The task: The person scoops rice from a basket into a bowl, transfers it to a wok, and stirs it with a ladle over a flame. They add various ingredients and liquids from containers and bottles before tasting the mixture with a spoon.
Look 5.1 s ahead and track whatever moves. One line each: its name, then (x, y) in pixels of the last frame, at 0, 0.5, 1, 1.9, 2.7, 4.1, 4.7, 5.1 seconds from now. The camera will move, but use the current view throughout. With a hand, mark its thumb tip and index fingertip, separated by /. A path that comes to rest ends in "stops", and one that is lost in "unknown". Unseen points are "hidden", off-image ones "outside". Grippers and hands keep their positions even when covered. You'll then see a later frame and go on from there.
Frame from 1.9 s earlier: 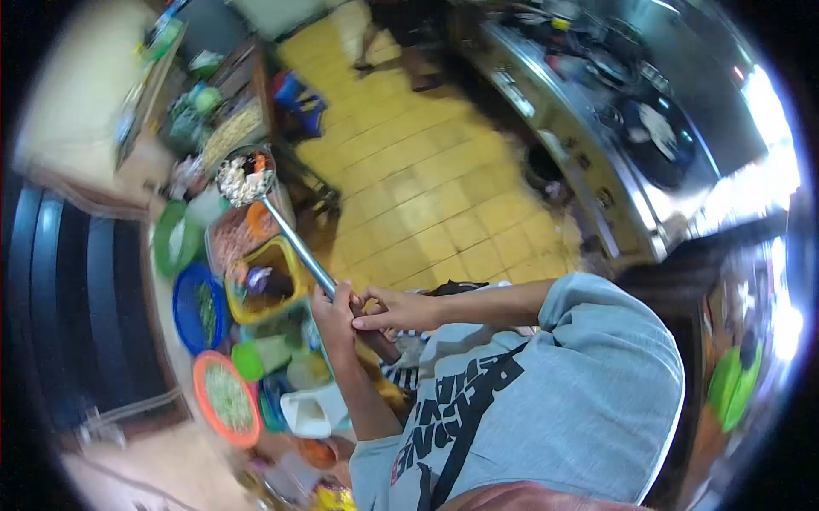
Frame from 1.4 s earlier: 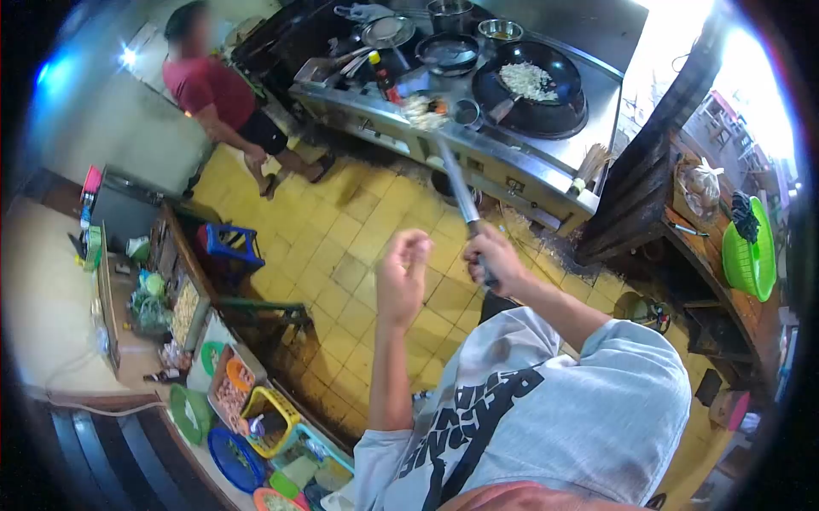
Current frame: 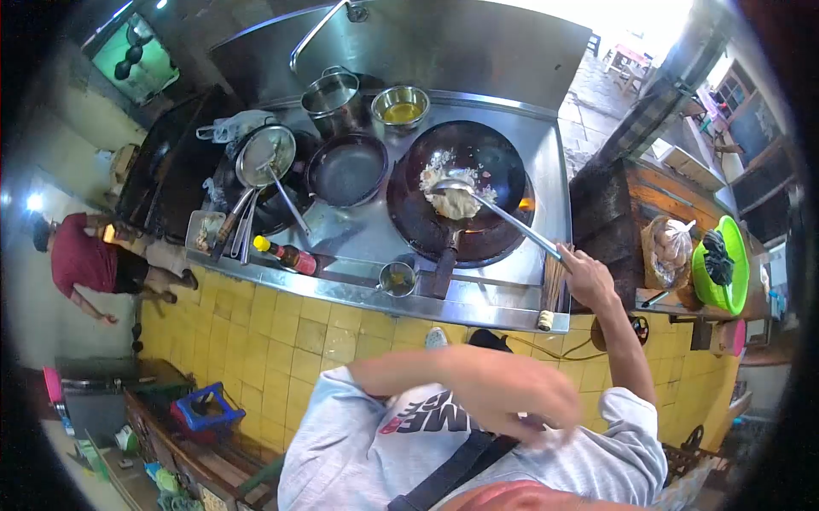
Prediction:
long steel ladle: (496, 211) (510, 212) (502, 216) (485, 223) (525, 222) (512, 227) (520, 205) (509, 193)
black wok with handle: (462, 179) (462, 179) (462, 179) (459, 191) (466, 208) (462, 199) (460, 180) (463, 179)
left hand: (543, 448)/(559, 442) outside unknown

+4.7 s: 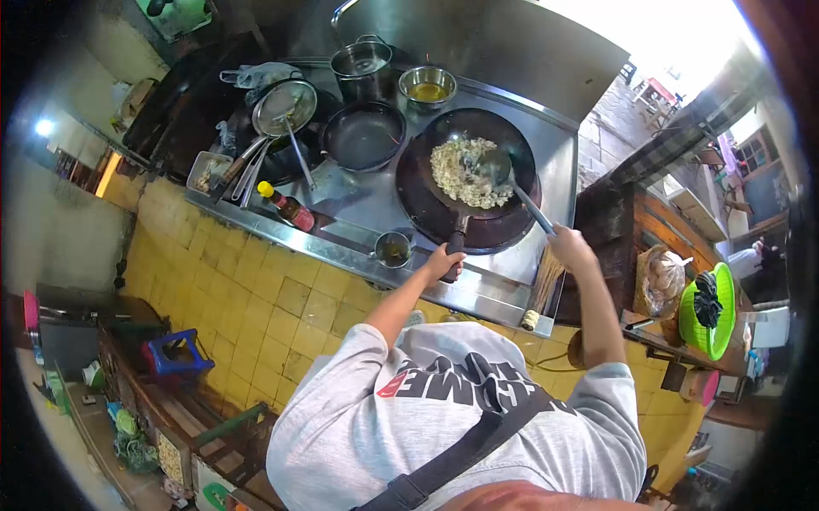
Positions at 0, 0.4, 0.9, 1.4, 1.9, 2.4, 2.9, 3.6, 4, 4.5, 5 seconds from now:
long steel ladle: (527, 202) (518, 188) (508, 233) (541, 218) (523, 207) (518, 210) (529, 234) (544, 225) (528, 208) (503, 193) (506, 222)
black wok with handle: (473, 166) (477, 166) (486, 183) (500, 193) (489, 167) (482, 167) (509, 202) (504, 200) (484, 169) (477, 163) (481, 183)
left hand: (466, 255)/(461, 255) (466, 251)/(464, 254) (476, 262)/(472, 274) (480, 293)/(475, 302) (462, 256)/(458, 256) (460, 254)/(455, 257) (502, 265)/(500, 273) (487, 299)/(481, 307) (464, 257)/(458, 255) (468, 251)/(464, 252) (483, 267)/(480, 271)
right hand: (543, 240)/(545, 233) (539, 239)/(546, 236) (560, 301)/(550, 271) (579, 281)/(571, 257) (538, 266)/(542, 239) (555, 265)/(548, 242) (562, 288)/(552, 272) (564, 283)/(558, 280) (554, 243)/(555, 245) (511, 234)/(521, 232) (565, 280)/(556, 257)

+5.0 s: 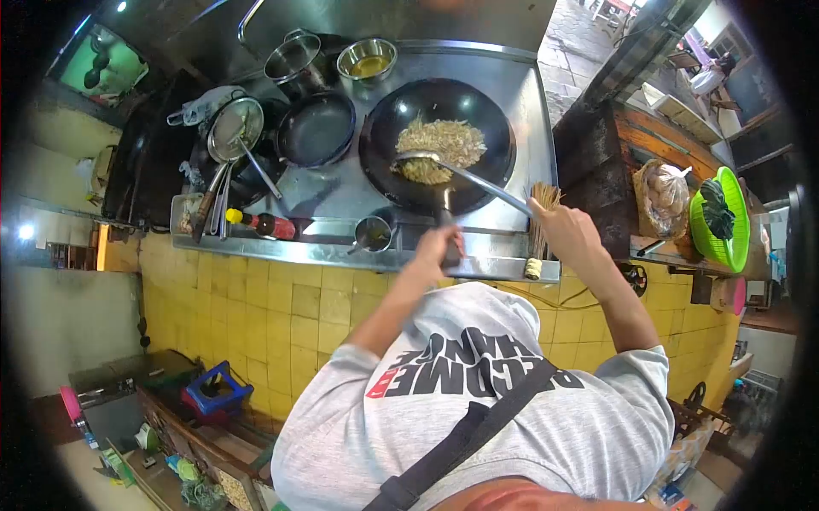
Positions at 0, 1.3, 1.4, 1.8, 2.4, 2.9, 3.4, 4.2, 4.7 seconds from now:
long steel ladle: (471, 178) (474, 141) (451, 165) (460, 184) (488, 162) (458, 155) (468, 172) (495, 155) (486, 148)
black wok with handle: (436, 143) (429, 126) (427, 129) (425, 150) (423, 162) (425, 126) (417, 156) (437, 157) (436, 126)
left hand: (462, 230)/(459, 235) (441, 216)/(438, 218) (452, 212)/(450, 217) (453, 225)/(452, 230) (465, 255)/(463, 263) (446, 221)/(441, 222) (473, 216)/(472, 225) (461, 260)/(461, 269) (445, 222)/(440, 223)
right hand: (552, 223)/(536, 201) (501, 177)/(511, 173) (488, 194)/(497, 192) (546, 226)/(530, 202) (535, 205)/(531, 190) (488, 192)/(497, 188) (521, 207)/(522, 193) (556, 216)/(547, 190) (518, 208)/(515, 187)

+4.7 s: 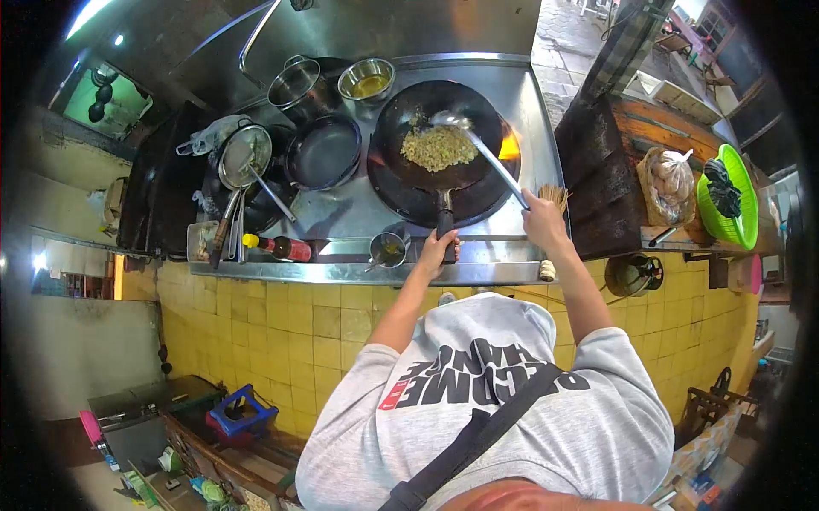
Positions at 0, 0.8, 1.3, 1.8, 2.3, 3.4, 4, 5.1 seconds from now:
long steel ladle: (489, 156) (475, 172) (475, 188) (484, 195) (478, 173) (478, 193) (499, 159) (455, 172)
black wok with handle: (439, 139) (439, 138) (441, 163) (439, 163) (435, 140) (444, 166) (444, 157) (433, 140)
left hand: (457, 232)/(452, 233) (455, 230)/(452, 232) (478, 222)/(477, 231) (463, 235)/(463, 244) (456, 229)/(450, 229) (488, 254)/(486, 262) (464, 244)/(462, 251) (461, 225)/(459, 229)
right hand: (526, 212)/(521, 191) (512, 198)/(517, 195) (555, 224)/(541, 199) (552, 245)/(535, 221) (508, 204)/(511, 197) (555, 240)/(534, 216) (556, 226)/(552, 198) (503, 225)/(501, 210)

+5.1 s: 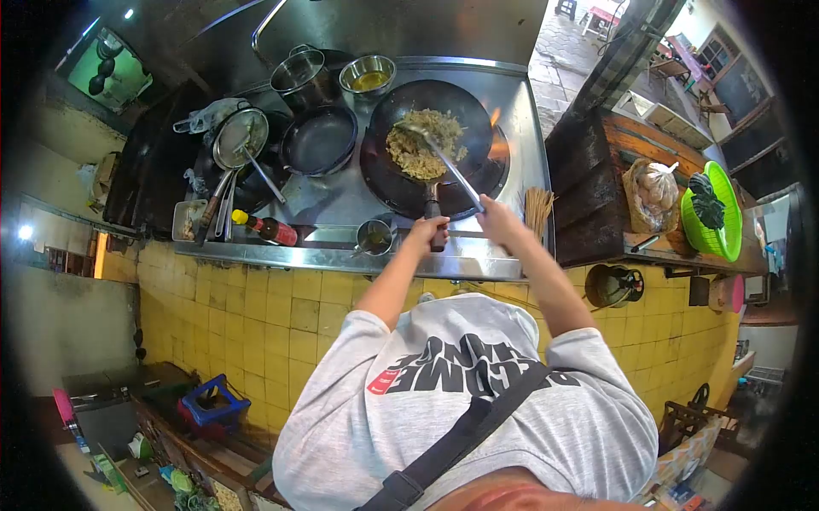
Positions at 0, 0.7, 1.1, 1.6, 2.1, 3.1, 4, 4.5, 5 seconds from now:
long steel ladle: (448, 164) (469, 190) (473, 190) (456, 167) (478, 159) (478, 175) (476, 174) (446, 161) (471, 186)
black wok with handle: (429, 133) (442, 156) (444, 153) (435, 135) (432, 133) (441, 151) (432, 133) (431, 132) (436, 149)
left hand: (449, 217)/(446, 221) (464, 224)/(463, 231) (461, 235)/(459, 242) (445, 227)/(442, 228) (443, 222)/(441, 224) (457, 226)/(457, 235) (446, 221)/(442, 223) (448, 213)/(447, 222) (469, 233)/(468, 245)
right hand: (491, 217)/(490, 203) (528, 240)/(524, 227) (532, 244)/(525, 225) (492, 203)/(496, 209) (511, 182)/(518, 185) (541, 229)/(526, 205) (491, 219)/(498, 197) (490, 218)/(487, 195) (537, 238)/(528, 212)

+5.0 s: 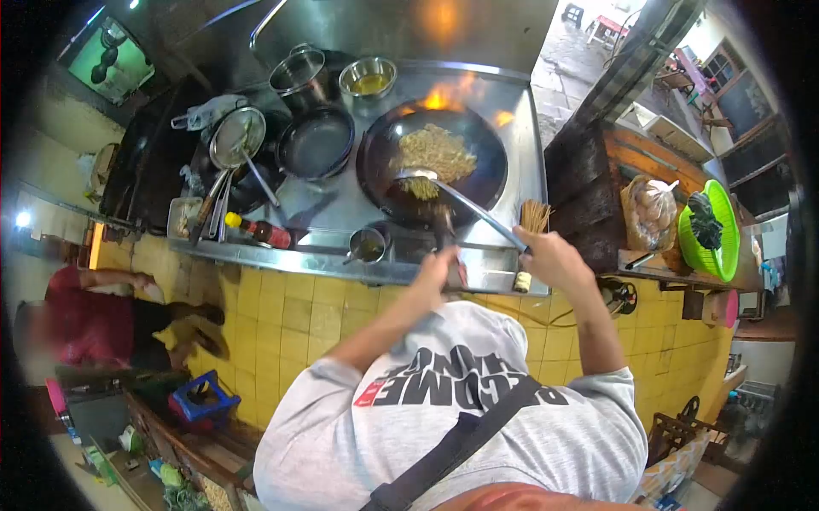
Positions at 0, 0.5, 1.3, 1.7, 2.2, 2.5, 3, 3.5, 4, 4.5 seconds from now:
long steel ladle: (465, 202) (465, 197) (468, 205) (466, 206) (475, 214) (471, 208) (485, 230) (484, 223) (494, 208) (472, 184)
black wok with handle: (431, 162) (427, 173) (441, 185) (444, 185) (456, 186) (456, 187) (466, 186) (454, 169) (458, 190) (444, 145)
left hand: (460, 249)/(459, 261) (472, 265)/(470, 274) (471, 280)/(467, 290) (466, 286)/(462, 295) (467, 278)/(461, 289) (461, 279)/(456, 288) (451, 262)/(446, 272) (438, 241)/(433, 253) (443, 273)/(438, 283) (432, 231)/(426, 234)
right hand: (528, 258)/(521, 231) (525, 264)/(515, 236) (519, 267)/(510, 242) (517, 269)/(512, 246) (514, 273)/(511, 262) (502, 266)/(502, 265) (498, 278)/(498, 281) (503, 279)/(503, 277) (513, 257)/(512, 260) (487, 240)/(491, 218)

